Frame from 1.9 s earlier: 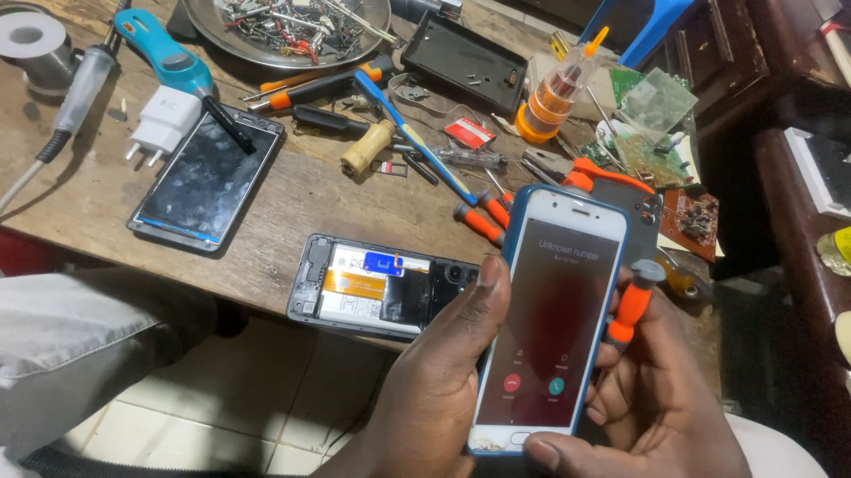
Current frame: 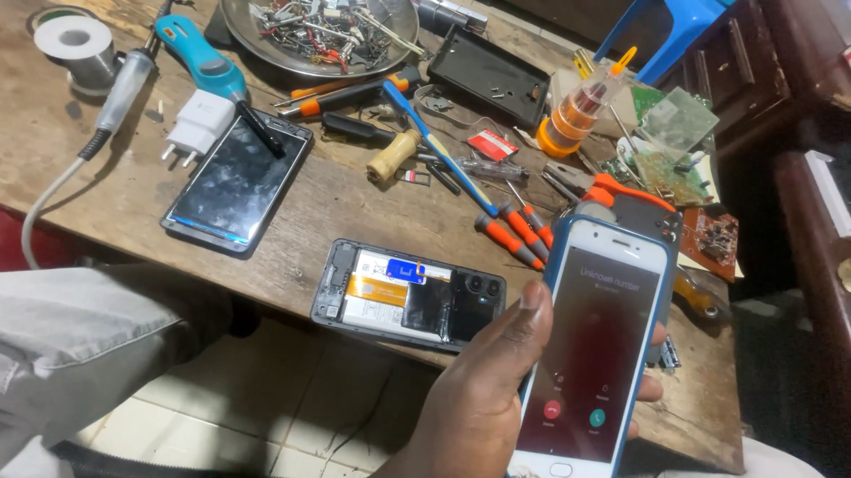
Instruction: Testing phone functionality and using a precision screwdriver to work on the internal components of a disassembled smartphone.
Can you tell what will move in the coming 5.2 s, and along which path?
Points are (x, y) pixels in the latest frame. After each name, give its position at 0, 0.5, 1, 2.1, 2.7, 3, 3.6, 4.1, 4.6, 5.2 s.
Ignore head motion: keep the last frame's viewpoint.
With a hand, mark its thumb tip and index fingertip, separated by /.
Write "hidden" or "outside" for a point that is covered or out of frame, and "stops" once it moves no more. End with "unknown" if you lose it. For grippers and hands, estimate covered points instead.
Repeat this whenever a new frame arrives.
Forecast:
white smartphone in blue case: (593, 352) (593, 355) (602, 357) (605, 372) (606, 369) (610, 376) (621, 395) (623, 390) (606, 377) (614, 392)
orange and grey precision screwdriver: hidden hidden hidden (737, 338) (742, 329) (752, 330) (762, 338) (753, 326) (727, 320) (726, 322)
left hand: (542, 295)/(581, 285) (544, 290)/(635, 302) (551, 291)/(641, 299) (564, 303)/(596, 313) (560, 302)/(587, 313) (565, 310)/(588, 324) (589, 324)/(647, 326) (585, 319)/(648, 325) (565, 305)/(617, 323) (594, 329)/(655, 322)

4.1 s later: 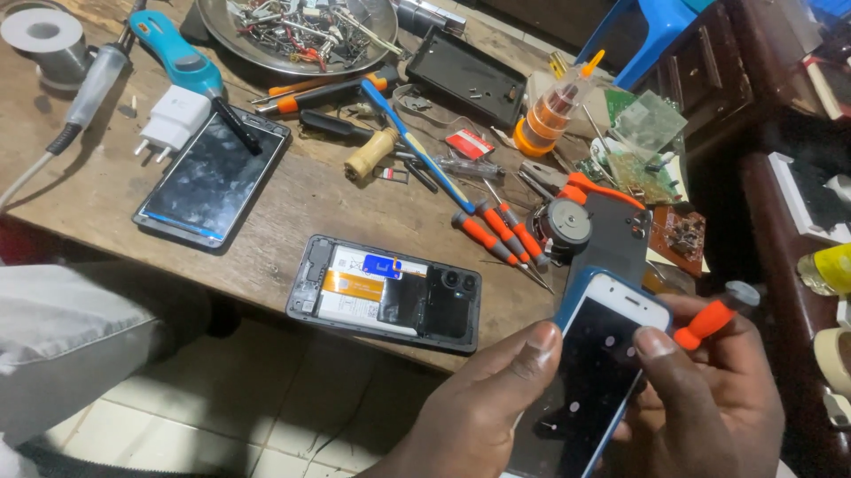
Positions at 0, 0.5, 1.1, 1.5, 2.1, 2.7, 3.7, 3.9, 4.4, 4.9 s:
white smartphone in blue case: (585, 385) (570, 373) (576, 388) (576, 380) (577, 384) (576, 387) (573, 379) (567, 374) (553, 350) (537, 333)
orange and grey precision screwdriver: (706, 323) (684, 317) (681, 319) (681, 317) (680, 318) (676, 321) (681, 319) (681, 321) (655, 325) (630, 337)
left hand: (545, 317)/(609, 322) (529, 304)/(581, 321) (553, 326)/(614, 319) (545, 314)/(613, 314) (546, 313)/(615, 320) (553, 327)/(623, 327) (540, 310)/(574, 317) (530, 319)/(561, 315) (509, 285)/(581, 299) (492, 268)/(563, 269)
right hand: (641, 330)/(663, 304) (625, 352)/(651, 287) (596, 338)/(642, 294) (614, 334)/(644, 290) (608, 335)/(641, 292) (591, 344)/(637, 292) (622, 336)/(646, 281) (628, 339)/(649, 284) (583, 395)/(626, 278) (530, 449)/(636, 261)

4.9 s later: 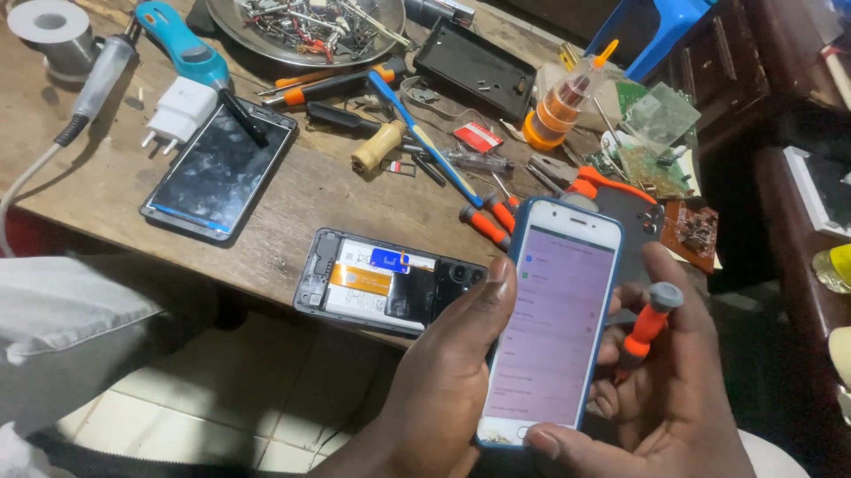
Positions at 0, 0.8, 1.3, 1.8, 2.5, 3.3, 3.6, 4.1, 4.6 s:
orange and grey precision screwdriver: (645, 329) (650, 320) (655, 323) (663, 320) (658, 317) (657, 313) (656, 313) (661, 318) (644, 314)
left hand: (505, 257)/(576, 260) (503, 258)/(566, 263) (503, 260)/(569, 264) (506, 257)/(574, 263) (500, 261)/(583, 273) (504, 262)/(582, 264) (505, 262)/(584, 266) (505, 261)/(583, 267) (501, 259)/(592, 274)
right hand: (542, 442)/(652, 252) (548, 405)/(657, 247) (559, 418)/(661, 251) (571, 408)/(667, 249) (582, 401)/(654, 254) (597, 393)/(629, 275) (591, 389)/(626, 272) (593, 388)/(629, 273) (568, 412)/(623, 271)

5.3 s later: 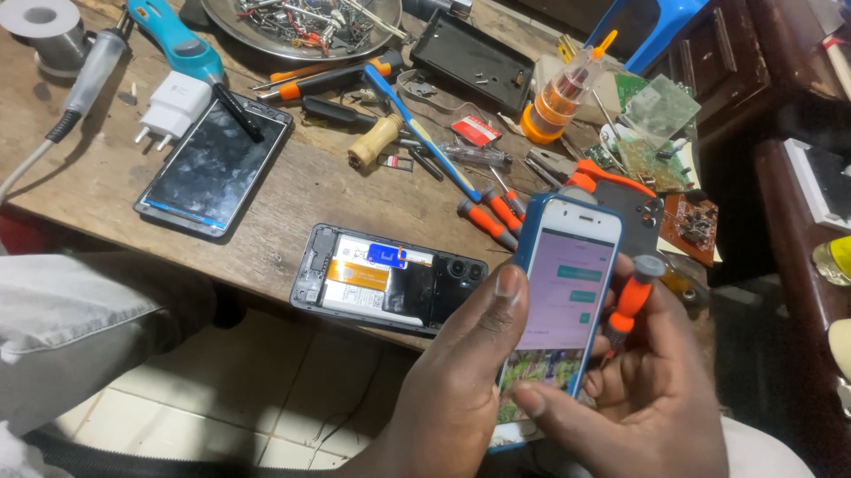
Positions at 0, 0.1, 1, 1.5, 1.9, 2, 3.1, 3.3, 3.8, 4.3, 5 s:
orange and grey precision screwdriver: (629, 301) (625, 302) (660, 310) (639, 304) (627, 303) (632, 302) (645, 308) (636, 301) (630, 299) (648, 304) (660, 307)
left hand: (506, 261)/(577, 259) (508, 263)/(577, 262) (509, 257)/(589, 259) (500, 252)/(588, 260) (508, 260)/(584, 260) (508, 260)/(585, 258) (503, 251)/(599, 265) (505, 252)/(590, 256) (510, 260)/(591, 258) stops
right hand: (525, 392)/(602, 261) (529, 390)/(605, 259) (588, 388)/(633, 264) (543, 405)/(612, 253) (517, 393)/(601, 260) (530, 388)/(609, 257) (552, 406)/(623, 253) (535, 394)/(610, 254) (528, 381)/(608, 254) (562, 368)/(623, 258) (607, 339)/(632, 265)

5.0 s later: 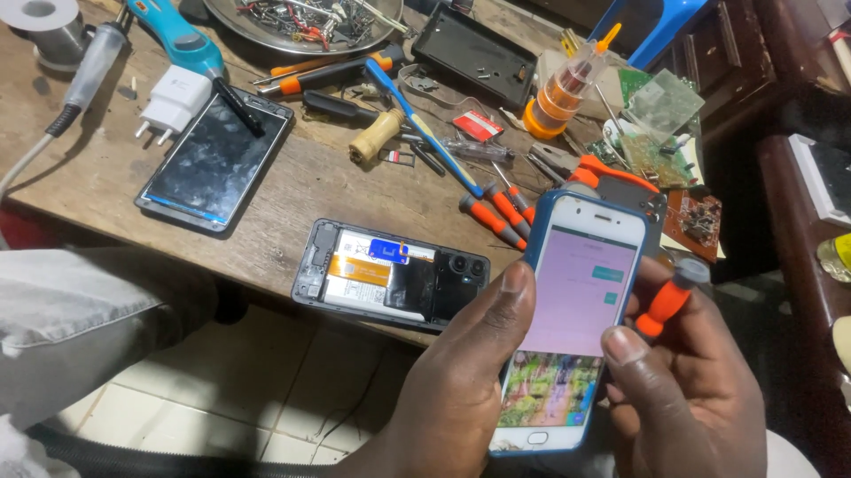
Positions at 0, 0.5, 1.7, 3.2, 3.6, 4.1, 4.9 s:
white smartphone in blue case: (566, 321) (569, 327) (568, 330) (566, 332) (565, 334) (565, 333) (597, 372)
orange and grey precision screwdriver: (665, 304) (675, 305) (674, 305) (670, 304) (668, 306) (668, 304) (727, 320)
left hand: (513, 266)/(591, 259) (517, 270)/(556, 260) (515, 269)/(571, 264) (514, 268)/(580, 268) (512, 269)/(569, 267) (511, 271)/(574, 265) (560, 301)/(639, 310)
right hand: (610, 336)/(636, 261) (657, 316)/(631, 265) (661, 314)/(629, 267) (653, 315)/(634, 271) (653, 312)/(634, 269) (649, 310)/(632, 269) (679, 302)/(677, 291)

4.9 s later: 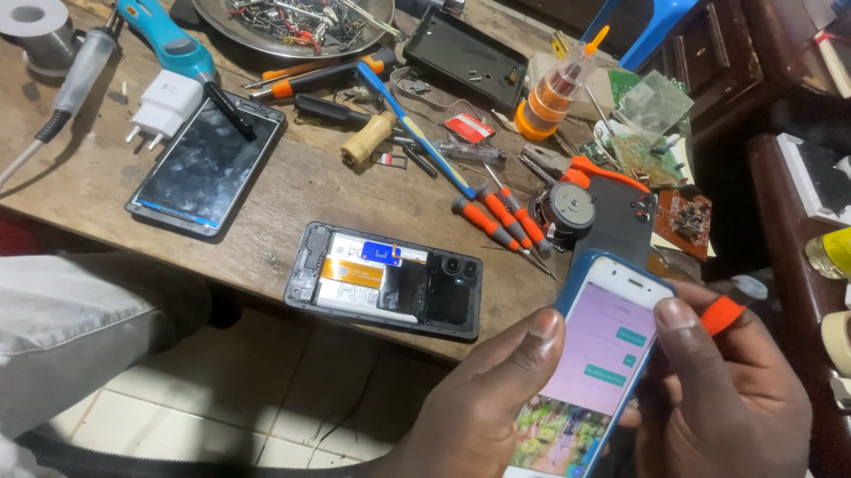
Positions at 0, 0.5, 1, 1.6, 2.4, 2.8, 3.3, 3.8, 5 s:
white smartphone in blue case: (586, 372) (569, 359) (557, 338) (555, 337) (556, 341) (563, 352) (536, 311) (558, 343) (549, 336)
orange and grey precision screwdriver: (715, 319) (687, 308) (649, 306) (643, 313) (648, 318) (673, 319) (704, 314) (661, 308) (638, 307)
left hand: (549, 302)/(628, 310) (530, 295)/(572, 297) (534, 271)/(574, 272) (537, 256)/(597, 261) (519, 271)/(590, 273) (527, 289)/(601, 290) (484, 251)/(579, 258) (520, 283)/(590, 282) (508, 268)/(588, 272)
right hand: (668, 302)/(667, 291) (614, 332)/(649, 275) (580, 367)/(642, 257) (563, 399)/(635, 252) (587, 365)/(635, 251) (635, 327)/(645, 268) (673, 304)/(639, 294) (576, 341)/(630, 263) (553, 413)/(618, 250)

